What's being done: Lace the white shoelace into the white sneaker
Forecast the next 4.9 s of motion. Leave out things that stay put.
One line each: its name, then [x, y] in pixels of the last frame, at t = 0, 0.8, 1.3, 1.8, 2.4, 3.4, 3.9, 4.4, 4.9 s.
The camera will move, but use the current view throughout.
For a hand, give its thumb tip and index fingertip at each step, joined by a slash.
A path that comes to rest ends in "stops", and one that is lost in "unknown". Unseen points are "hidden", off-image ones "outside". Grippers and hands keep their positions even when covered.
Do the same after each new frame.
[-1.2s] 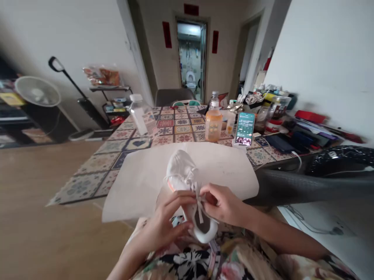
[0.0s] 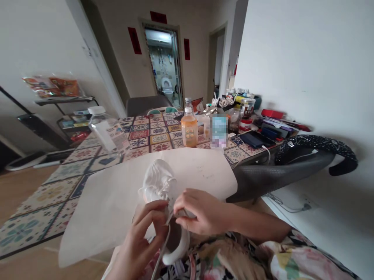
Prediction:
white shoelace: [170, 215] [171, 215] [166, 211] [165, 213] [166, 220] [162, 210] [165, 213] [165, 216] [164, 209]
left hand: [163, 224]/[163, 228] [156, 236]/[158, 247] unknown
right hand: [175, 229]/[172, 227] [171, 211]/[171, 208] [176, 197]/[174, 207] [194, 190]/[193, 196] [169, 234]/[170, 238] [197, 196]/[195, 202] [184, 200]/[192, 207] [191, 222]/[194, 217] [169, 209]/[169, 210]

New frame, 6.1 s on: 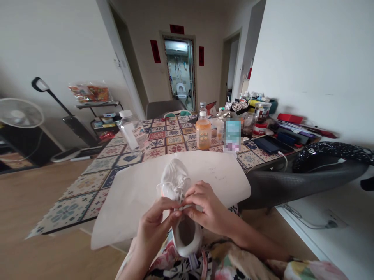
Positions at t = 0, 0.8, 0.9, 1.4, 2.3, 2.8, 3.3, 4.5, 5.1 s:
white shoelace: [181, 206] [179, 205] [181, 205] [184, 212] [182, 214] [184, 217] [183, 207] [180, 216] [180, 217]
left hand: [179, 211]/[179, 212] [170, 197]/[170, 203] [170, 195]/[171, 201] [179, 218]/[179, 214] [182, 219]/[176, 229] [164, 222]/[163, 234] [147, 246]/[144, 261] [178, 229]/[179, 229] [174, 216]/[173, 222]
right hand: [183, 210]/[181, 210] [186, 232]/[192, 234] [188, 235]/[193, 238] [192, 215]/[193, 219] [192, 223]/[192, 223] [198, 230]/[202, 227] [211, 192]/[210, 195] [186, 221]/[183, 221] [190, 227]/[188, 231]

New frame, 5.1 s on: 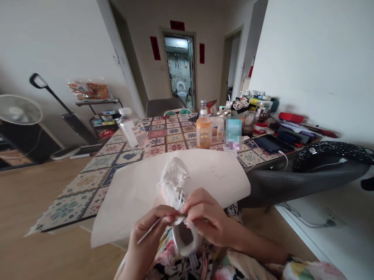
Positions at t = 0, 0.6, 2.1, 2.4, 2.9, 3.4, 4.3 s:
white shoelace: [181, 215] [183, 208] [183, 209] [184, 208] [183, 212] [182, 210] [185, 218]
left hand: [174, 215]/[173, 220] [155, 208]/[162, 209] [182, 212]/[181, 211] [182, 212]/[181, 215] [181, 210]/[182, 212] [179, 202]/[179, 210] [182, 217]/[184, 213]
right hand: [191, 226]/[188, 230] [193, 209]/[202, 213] [183, 218]/[182, 213] [187, 203]/[185, 202] [183, 216]/[184, 215] [187, 218]/[188, 221] outside

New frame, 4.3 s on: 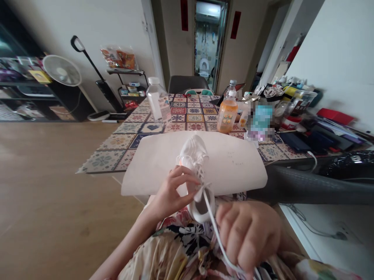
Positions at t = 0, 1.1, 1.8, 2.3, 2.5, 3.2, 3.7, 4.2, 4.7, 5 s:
white shoelace: [204, 191] [203, 190] [204, 179] [208, 181] [206, 183] [203, 186] [200, 187] [205, 180] [202, 182] [199, 182]
left hand: [198, 189]/[201, 187] [199, 187]/[198, 191] [163, 177]/[163, 194] unknown
right hand: [249, 279]/[250, 278] [205, 192]/[205, 192] [227, 196]/[226, 196] [264, 160]/[256, 165] [226, 181]/[222, 184] [206, 194]/[205, 195] [199, 202]/[197, 195] [248, 171]/[241, 175] [214, 178]/[218, 185] [212, 185]/[212, 187]

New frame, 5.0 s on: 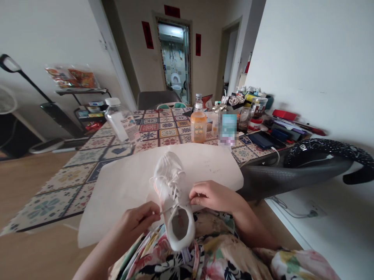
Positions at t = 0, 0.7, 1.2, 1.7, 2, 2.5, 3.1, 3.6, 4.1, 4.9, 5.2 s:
white shoelace: [176, 204] [175, 203] [175, 204] [175, 201] [175, 202] [174, 203] [174, 204] [177, 207] [180, 211] [175, 204] [177, 204]
left hand: [159, 214]/[157, 221] [163, 212]/[163, 219] [174, 207]/[173, 204] [172, 207]/[172, 210] [172, 207]/[174, 208] [174, 203]/[172, 212] [163, 193]/[165, 197] [176, 213]/[173, 208] [174, 211]/[176, 214] [104, 239]/[111, 250] [143, 237]/[146, 243]
right hand: [190, 203]/[190, 206] [187, 202]/[184, 203] [174, 211]/[176, 210] [179, 205]/[176, 200] [176, 207]/[177, 206] [174, 213]/[173, 210] [176, 228]/[184, 229] [180, 219]/[187, 217] [187, 204]/[188, 208] [214, 204]/[212, 212] [219, 174]/[214, 180]

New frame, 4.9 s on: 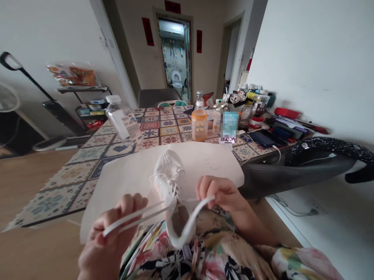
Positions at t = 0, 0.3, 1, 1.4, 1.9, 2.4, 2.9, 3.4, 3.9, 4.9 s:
white shoelace: [176, 201] [178, 201] [178, 210] [175, 212] [175, 214] [176, 201] stops
left hand: [106, 235]/[113, 246] [144, 233]/[147, 239] [175, 226]/[178, 231] [172, 221]/[177, 224] [171, 215]/[168, 221] [126, 192]/[125, 199] [162, 209]/[160, 216] [159, 212]/[160, 221] [174, 208]/[174, 209] [174, 203]/[175, 205]
right hand: [215, 201]/[213, 210] [220, 172]/[214, 178] [183, 215]/[186, 221] [182, 218]/[176, 221] [181, 227]/[180, 229] [214, 187]/[213, 188] [193, 203]/[193, 205] [190, 209]/[189, 206] [177, 203]/[175, 204] [176, 205]/[178, 206]

